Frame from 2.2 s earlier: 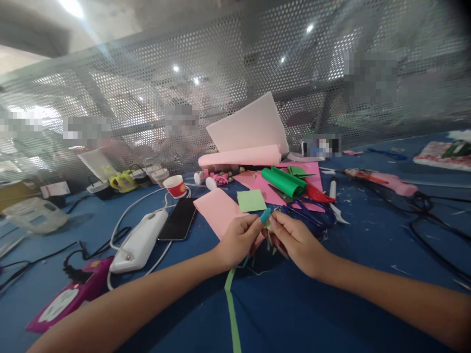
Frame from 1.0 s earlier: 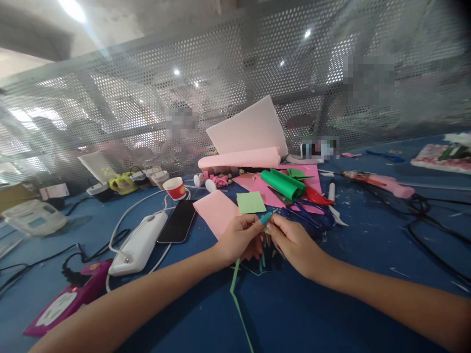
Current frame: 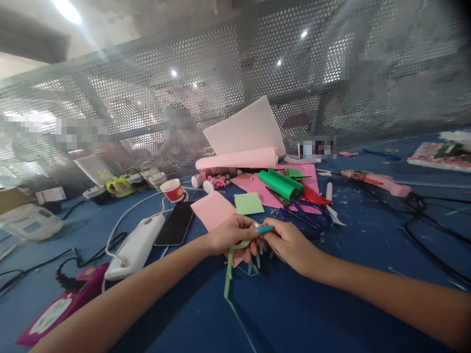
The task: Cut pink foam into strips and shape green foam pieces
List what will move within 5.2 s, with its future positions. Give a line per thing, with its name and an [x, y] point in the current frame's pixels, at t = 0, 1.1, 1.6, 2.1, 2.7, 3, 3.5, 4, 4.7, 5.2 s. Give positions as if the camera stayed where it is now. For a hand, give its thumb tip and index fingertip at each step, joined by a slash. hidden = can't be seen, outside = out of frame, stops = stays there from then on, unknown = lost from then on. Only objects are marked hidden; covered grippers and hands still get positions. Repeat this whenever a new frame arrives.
long light green strip: [228, 275] [228, 282] [226, 286] [230, 284] [226, 283] [228, 283] [231, 280] [230, 279] [230, 278] [231, 275]
left hand: [264, 232]/[260, 241] [262, 219]/[258, 234] [261, 217]/[257, 234] [256, 213]/[260, 236] [260, 221]/[254, 238] [260, 219]/[259, 242] [253, 217]/[252, 233] [254, 226]/[253, 240] [251, 217]/[250, 232] [267, 228]/[258, 235]
right hand: [261, 231]/[264, 241] [260, 223]/[267, 238] [260, 223]/[268, 239] [262, 222]/[266, 236] [268, 214]/[270, 232] [265, 220]/[267, 245] [257, 225]/[266, 237] [256, 230]/[264, 243] [258, 228]/[261, 238] [252, 242]/[256, 241]

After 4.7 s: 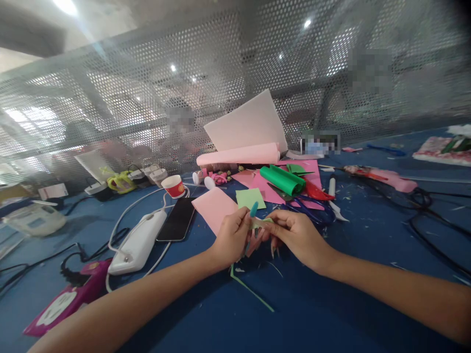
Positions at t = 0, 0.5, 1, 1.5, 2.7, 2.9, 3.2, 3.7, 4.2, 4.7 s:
long light green strip: [232, 273] [233, 270] [230, 269] [229, 276] [227, 279] [227, 279] [227, 279] [228, 279] [229, 281] [223, 282]
left hand: [253, 213]/[252, 228] [269, 223]/[259, 230] [269, 221]/[261, 226] [261, 212]/[259, 219] [268, 218]/[267, 231] [269, 219]/[265, 232] [265, 218]/[259, 229] [267, 222]/[263, 234] [272, 228]/[265, 234] [280, 243]/[282, 247]
right hand: [260, 223]/[263, 233] [254, 237]/[258, 236] [257, 235]/[268, 216] [269, 211]/[274, 230] [268, 217]/[273, 234] [268, 217]/[274, 234] [268, 215]/[272, 234] [269, 216]/[272, 231] [264, 221]/[273, 235] [262, 228]/[271, 245]

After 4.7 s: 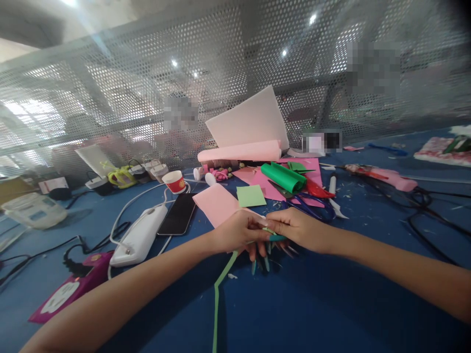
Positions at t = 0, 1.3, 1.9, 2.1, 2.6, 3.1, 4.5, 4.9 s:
left hand: [280, 237]/[281, 242] [265, 208]/[265, 228] [268, 209]/[261, 219] [265, 208]/[259, 215] [266, 213]/[264, 218] [271, 217]/[263, 231] [265, 212]/[257, 225] [264, 211]/[256, 226]
right hand: [262, 223]/[271, 239] [268, 213]/[278, 224] [270, 207]/[271, 226] [264, 215]/[271, 225] [263, 221]/[267, 228] [262, 236]/[265, 239] [261, 236]/[262, 237] [266, 230]/[267, 241]

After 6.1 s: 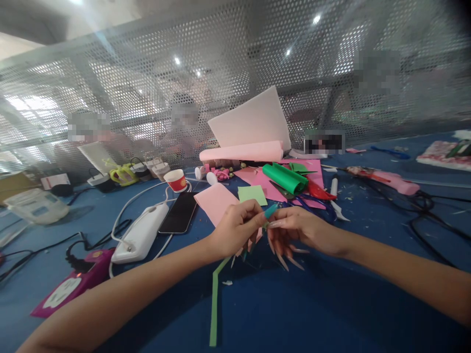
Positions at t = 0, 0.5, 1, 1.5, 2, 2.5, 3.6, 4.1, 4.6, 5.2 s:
long light green strip: [217, 272] [221, 275] [220, 275] [221, 272] [222, 272] [223, 270] [221, 270] [220, 271] [221, 269] [225, 263]
left hand: [271, 213]/[261, 224] [268, 210]/[262, 221] [275, 212]/[263, 212] [271, 212]/[264, 214] [268, 211]/[259, 215] [261, 203]/[262, 212] [255, 227]/[256, 233] [269, 220]/[261, 236] [264, 214]/[257, 229] [264, 208]/[265, 217]
right hand: [269, 226]/[270, 239] [271, 222]/[274, 235] [271, 223]/[275, 236] [273, 222]/[276, 234] [270, 222]/[275, 234] [263, 232]/[272, 239] [266, 228]/[274, 238] [269, 233]/[273, 239] [269, 236]/[270, 233] [266, 229]/[276, 237]

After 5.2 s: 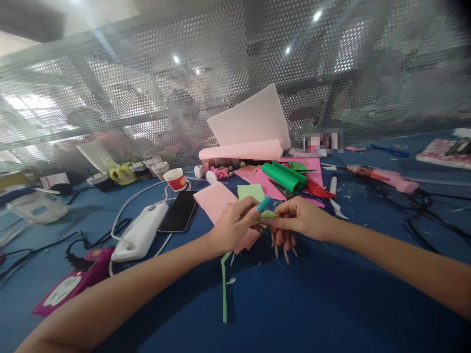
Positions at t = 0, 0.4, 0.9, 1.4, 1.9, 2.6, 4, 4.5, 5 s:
long light green strip: [224, 261] [224, 259] [229, 249] [239, 245] [279, 253] [300, 241] [298, 227] [327, 248] [326, 249]
left hand: [263, 207]/[264, 215] [260, 208]/[256, 216] [246, 196]/[243, 208] [243, 191]/[240, 203] [255, 204]/[252, 188] [252, 202]/[248, 200] [254, 210]/[249, 198] [260, 223]/[261, 203] [262, 224]/[261, 212]
right hand: [265, 227]/[275, 235] [265, 211]/[266, 228] [253, 195]/[255, 211] [238, 214]/[241, 221] [251, 215]/[256, 225] [251, 213]/[259, 228] [255, 199]/[264, 214] [253, 212]/[260, 220] [254, 210]/[260, 218]

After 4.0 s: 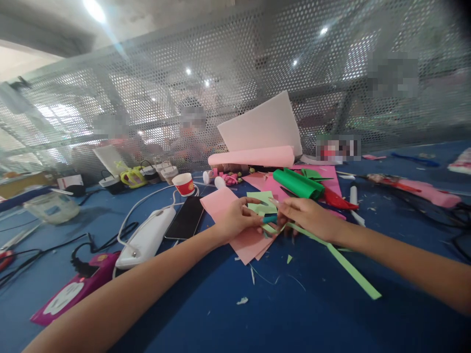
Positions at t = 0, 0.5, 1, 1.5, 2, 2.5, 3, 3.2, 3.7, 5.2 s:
long light green strip: [321, 241] [360, 269] [359, 270] [358, 269] [350, 258] [349, 261] [345, 263] [342, 261] [335, 256] [291, 259]
left hand: [269, 219]/[263, 206] [277, 234]/[275, 211] [279, 236]/[276, 221] [273, 224]/[267, 216] [269, 216]/[263, 215] [269, 214]/[264, 216] [267, 212]/[258, 217] [268, 212]/[260, 216] [265, 206]/[260, 215] [266, 204]/[265, 205]
right hand: [272, 207]/[280, 224] [268, 220]/[276, 230] [270, 219]/[276, 228] [269, 219]/[281, 227] [268, 228]/[278, 235] [270, 225]/[281, 233] [268, 234]/[283, 240] [266, 232]/[281, 245] [266, 233]/[283, 246] [277, 204]/[273, 224]

